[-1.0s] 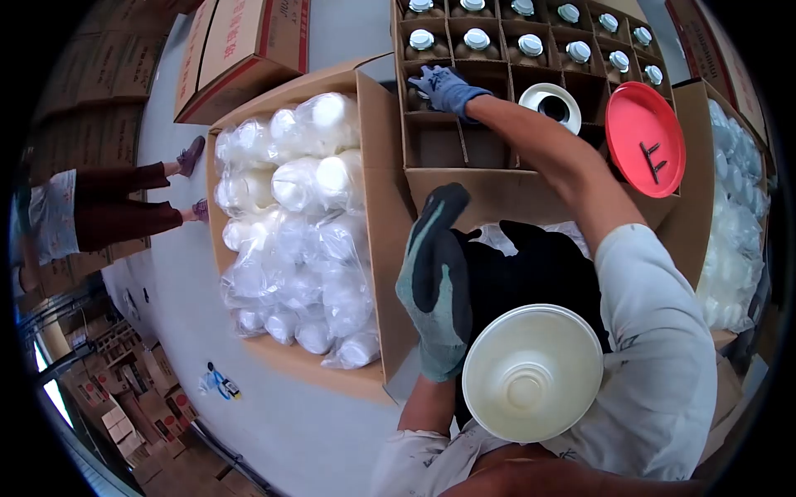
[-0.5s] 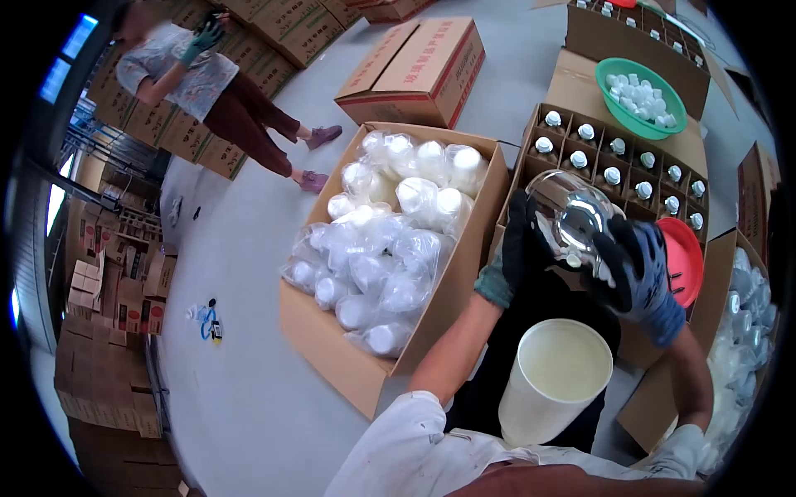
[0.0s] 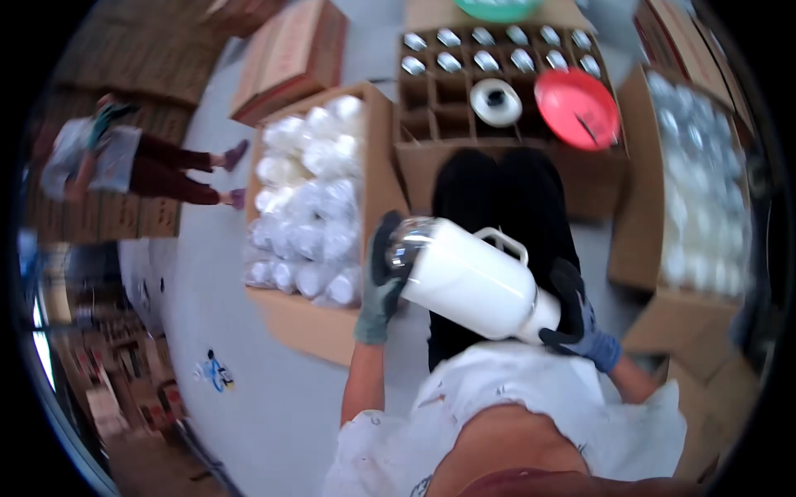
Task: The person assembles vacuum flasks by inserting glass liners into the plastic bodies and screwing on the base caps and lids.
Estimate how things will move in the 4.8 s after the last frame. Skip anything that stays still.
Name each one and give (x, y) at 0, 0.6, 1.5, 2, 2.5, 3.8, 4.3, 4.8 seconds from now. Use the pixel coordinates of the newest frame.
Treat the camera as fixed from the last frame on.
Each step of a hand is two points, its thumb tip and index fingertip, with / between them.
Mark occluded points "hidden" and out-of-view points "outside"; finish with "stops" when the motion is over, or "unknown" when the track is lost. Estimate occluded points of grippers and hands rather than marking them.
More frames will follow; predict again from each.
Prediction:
white plastic flask body: (470, 281) (429, 268) (414, 248) (418, 250) (426, 248) (497, 253) (497, 253) (501, 279)
silver glass liner: (410, 244) hidden hidden hidden hidden (501, 233) (501, 233) hidden
white cup lid: (541, 316) (548, 286) (517, 302) (519, 303) (506, 244) hidden (513, 285) (525, 313)
white round base cap: (495, 102) (495, 102) (495, 102) (495, 102) (495, 102) (489, 106) (516, 121) (496, 236)
white flask stopper: hidden (460, 256) (457, 213) (470, 237) hidden hidden hidden hidden
left hand: (419, 259)/(396, 215) (426, 303)/(409, 272) (425, 279)/(411, 252) (421, 276)/(411, 248) (412, 274)/(402, 249) (468, 155)/(456, 126) (515, 162)/(529, 114) (497, 269)/(509, 218)
right hand: (541, 327)/(557, 269) (544, 314)/(546, 240) (443, 263)/(440, 189) (539, 321)/(509, 296) (511, 261)/(522, 213) (490, 109)/(472, 96) (516, 117)/(492, 91) (501, 210)/(484, 188)

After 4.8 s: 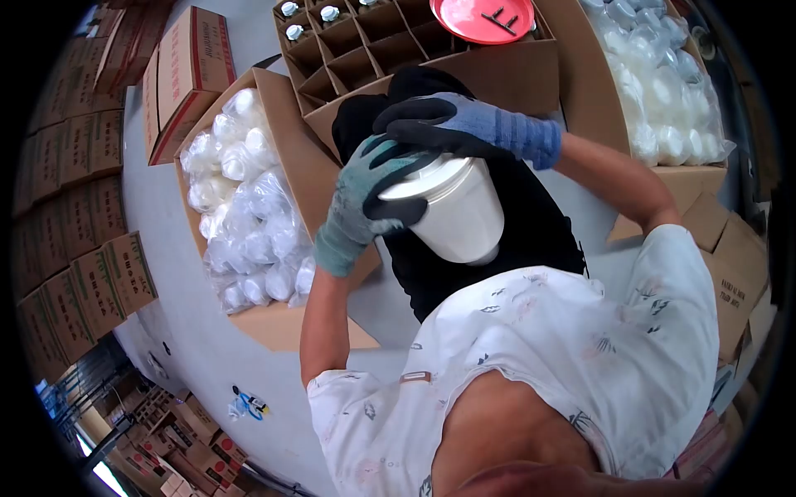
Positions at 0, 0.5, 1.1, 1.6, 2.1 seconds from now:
white plastic flask body: (454, 214) (453, 211) (454, 215) (474, 220) (493, 238)
white cup lid: (483, 257) (483, 271) (475, 269) (458, 279) (444, 286)
white round base cap: (425, 171) (420, 179) (416, 190) (487, 210) (544, 227)
left hand: (433, 214)/(425, 148) (419, 199)/(413, 151) (419, 217)/(407, 161) (410, 183)/(397, 146) (450, 215)/(456, 205)
right hand: (417, 141)/(388, 125) (391, 138)/(379, 124) (380, 147)/(381, 134) (476, 177)/(437, 146) (526, 229)/(498, 181)

